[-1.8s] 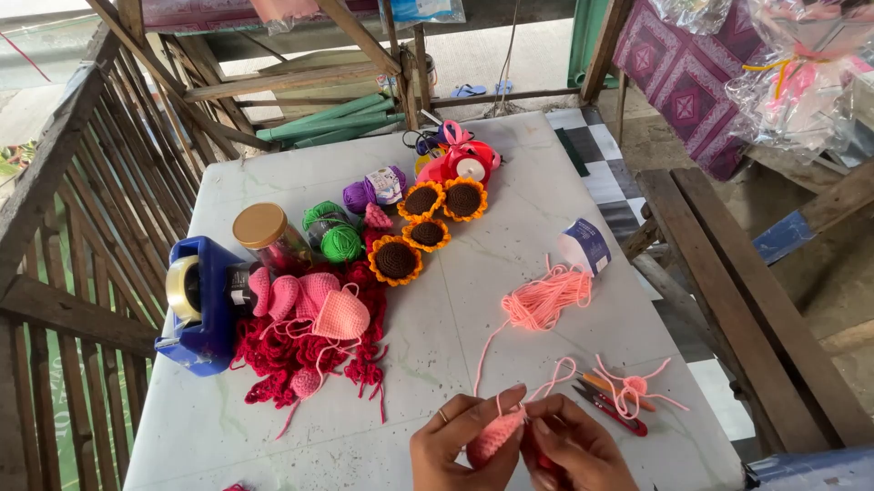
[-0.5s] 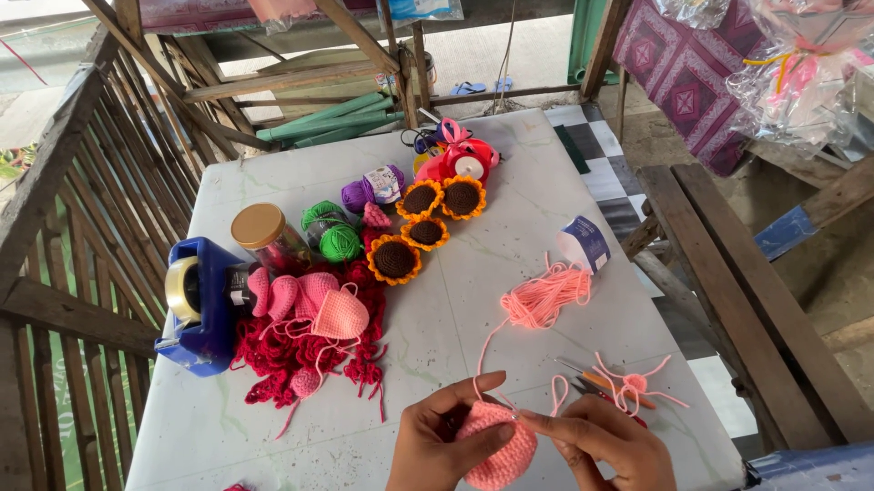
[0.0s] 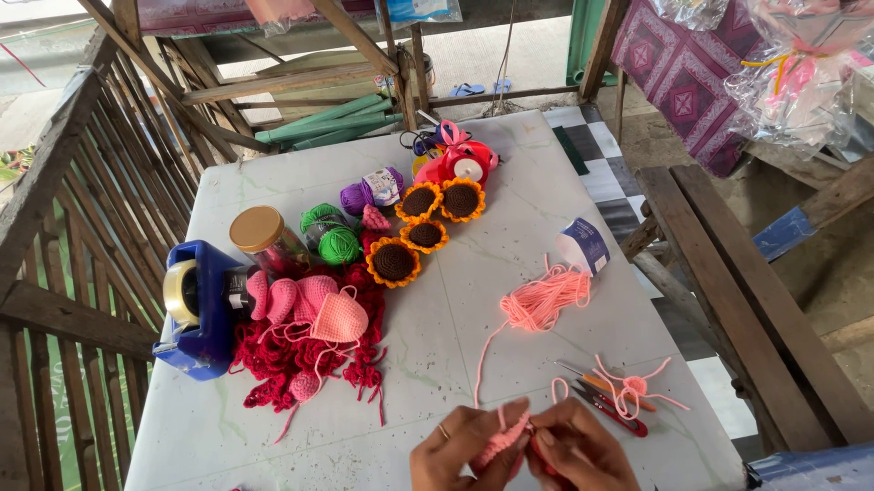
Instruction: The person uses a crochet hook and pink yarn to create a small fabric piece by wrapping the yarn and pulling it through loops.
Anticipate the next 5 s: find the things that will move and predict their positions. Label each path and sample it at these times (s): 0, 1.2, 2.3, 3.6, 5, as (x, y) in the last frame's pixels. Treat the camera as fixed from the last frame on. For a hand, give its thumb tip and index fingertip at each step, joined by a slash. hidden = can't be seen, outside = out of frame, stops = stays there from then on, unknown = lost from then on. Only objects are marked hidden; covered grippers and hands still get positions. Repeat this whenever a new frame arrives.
pink crocheted piece: (501, 442) (494, 458) (509, 452) (489, 456) (497, 434)
red-handled crochet hook: (542, 456) (549, 435) hidden (557, 435) hidden
left hand: (522, 442)/(523, 408) (504, 435)/(507, 402) (521, 427)/(514, 393) (502, 428)/(496, 368) (521, 413)/(518, 393)
right hand: (540, 436)/(538, 435) (551, 428)/(534, 418) (548, 436)/(520, 419) (555, 427)/(545, 425) (550, 422)/(525, 403)

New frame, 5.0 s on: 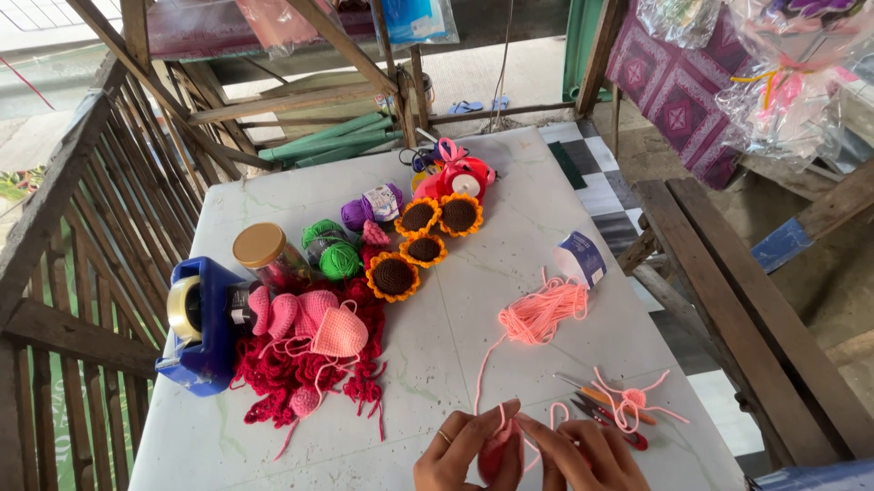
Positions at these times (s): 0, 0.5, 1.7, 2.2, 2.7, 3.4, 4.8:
pink crocheted piece: (497, 447) (500, 449) (473, 441) (489, 460) (500, 467) (497, 458) (490, 464)
red-handled crochet hook: hidden (543, 452) (562, 444) (558, 453) (562, 459) hidden (534, 438)
left hand: (521, 425)/(518, 406) (510, 434)/(507, 383) (493, 428)/(465, 363) (515, 450)/(497, 378) (517, 462)/(517, 398) (526, 443)/(530, 424) (505, 448)/(497, 390)
right hand: (551, 435)/(525, 415) (527, 438)/(512, 438) (550, 436)/(535, 414) (538, 446)/(542, 413) (538, 457)/(511, 429) (569, 459)/(531, 439) (554, 472)/(519, 441)

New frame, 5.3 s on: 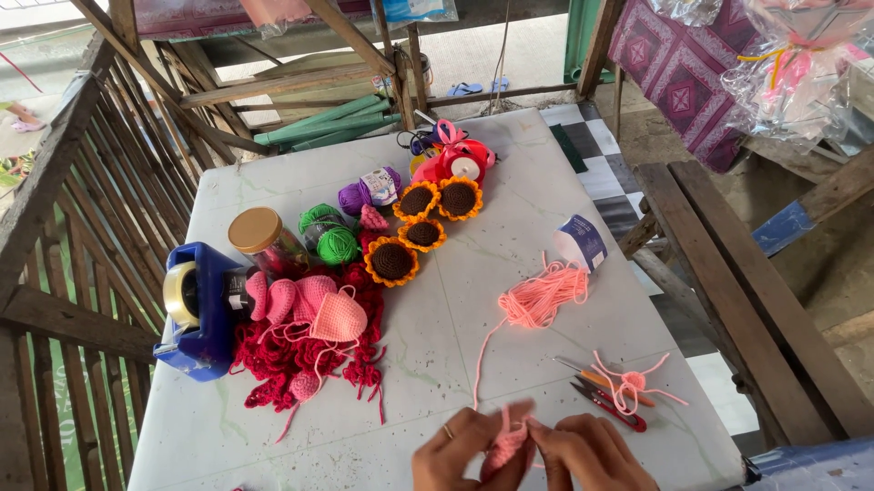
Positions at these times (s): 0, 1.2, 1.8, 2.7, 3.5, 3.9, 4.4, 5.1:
pink crocheted piece: (507, 447) (497, 440) (492, 411) (489, 401) (500, 408) (508, 409) (516, 400) (502, 420)
red-handled crochet hook: hidden (559, 422) (555, 407) (550, 386) (543, 383) (558, 396) (566, 403) (565, 402)
left hand: (537, 435)/(528, 400) (512, 424)/(510, 377) (506, 402)/(504, 374) (497, 382)/(491, 340) (510, 389)/(505, 346) (519, 395)/(506, 355) (514, 395)/(522, 374) (510, 397)/(505, 354)
right hand: (563, 450)/(530, 430) (538, 418)/(510, 395) (550, 408)/(517, 397) (530, 381)/(529, 344) (556, 381)/(527, 376) (541, 393)/(538, 390) (536, 389)/(516, 359) (548, 395)/(520, 379)

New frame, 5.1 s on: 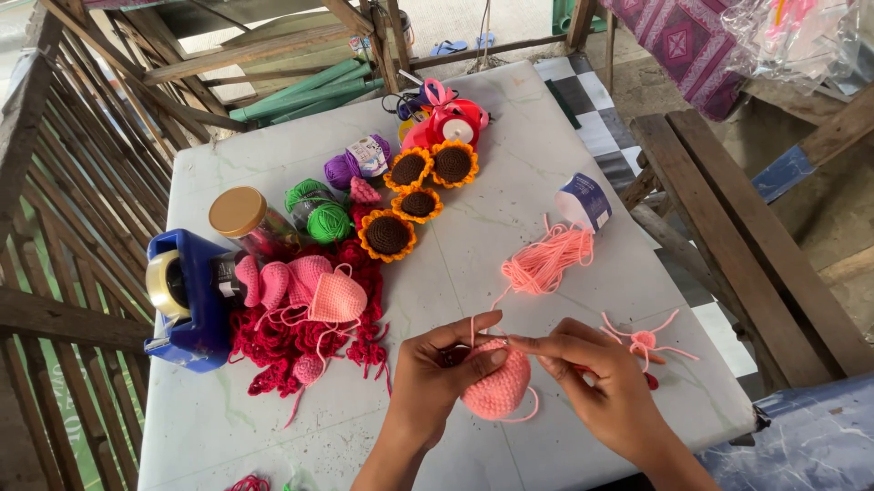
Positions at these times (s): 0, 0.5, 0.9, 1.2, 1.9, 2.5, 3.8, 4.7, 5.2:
pink crocheted piece: (496, 381) (501, 373) (483, 364) (497, 379) (505, 396) (492, 370) (472, 366) (477, 399) (480, 390)
red-handled crochet hook: (557, 359) (553, 362) (550, 359) (552, 360) (555, 369) (554, 359) (558, 366) (555, 366) (541, 366)
left hand: (503, 358)/(496, 316) (510, 357)/(508, 328) (488, 346)/(485, 315) (503, 358)/(498, 323) (510, 387)/(523, 343) (499, 355)/(467, 285) (470, 348)/(477, 325) (488, 380)/(495, 314) (497, 379)/(496, 321)
right hand: (541, 354)/(511, 340) (539, 353)/(516, 349) (536, 357)/(518, 336) (533, 353)/(527, 325) (529, 378)/(545, 383) (535, 358)/(513, 311) (533, 358)/(514, 330) (546, 367)/(529, 355) (563, 364)/(521, 359)

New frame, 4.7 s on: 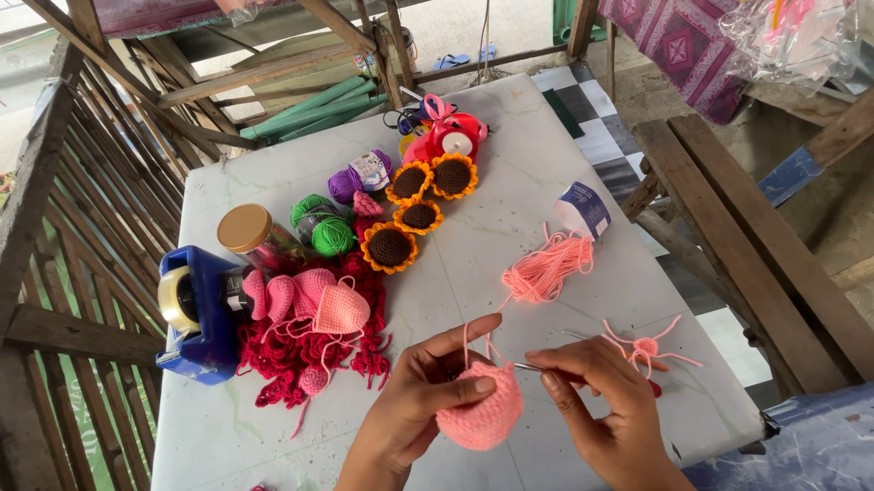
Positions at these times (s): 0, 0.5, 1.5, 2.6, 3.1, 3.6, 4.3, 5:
pink crocheted piece: (481, 406) (483, 397) (492, 384) (490, 382) (470, 373) (478, 391) (488, 386) (487, 371)
left hand: (490, 387)/(497, 322) (499, 386)/(498, 329) (495, 372)/(503, 360) (505, 375)/(515, 355) (470, 359)/(473, 321) (485, 371)/(488, 339) (497, 373)/(504, 339) (494, 366)/(497, 356)
right hand: (548, 374)/(531, 361) (565, 370)/(522, 365) (528, 369)/(515, 345) (585, 371)/(515, 354) (537, 367)/(522, 359) (547, 369)/(536, 356) (569, 359)/(517, 354) (530, 367)/(512, 337)

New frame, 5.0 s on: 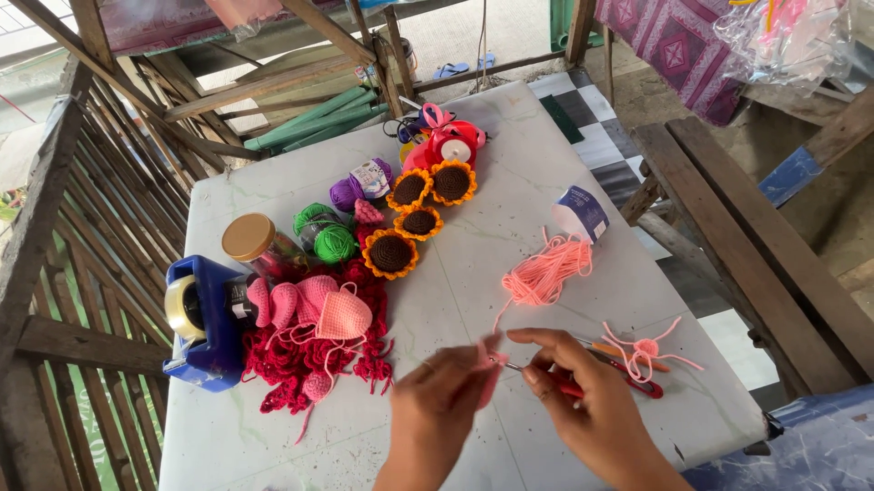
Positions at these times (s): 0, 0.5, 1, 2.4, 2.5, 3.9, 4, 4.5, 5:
pink crocheted piece: (488, 376) (481, 397) (487, 393) (478, 385) (478, 389) (499, 391) (498, 395) (500, 404) (507, 392)
red-handled crochet hook: (557, 382) (566, 375) (542, 372) (536, 371) (565, 384) (547, 375) (545, 375) (533, 374) (559, 382)
left hand: (495, 371)/(497, 362) (491, 384)/(489, 345) (508, 381)/(501, 342) (495, 374)/(486, 337) (493, 377)/(490, 346) (502, 379)/(495, 332) (501, 375)/(490, 329) (502, 380)/(488, 326) (513, 374)/(493, 328)
right hand: (530, 372)/(512, 343) (550, 372)/(532, 359) (558, 366)/(516, 366) (548, 367)/(526, 360) (544, 378)/(526, 356) (516, 379)/(534, 388) (521, 377)/(528, 375) (573, 365)/(519, 362) (532, 374)/(529, 371)

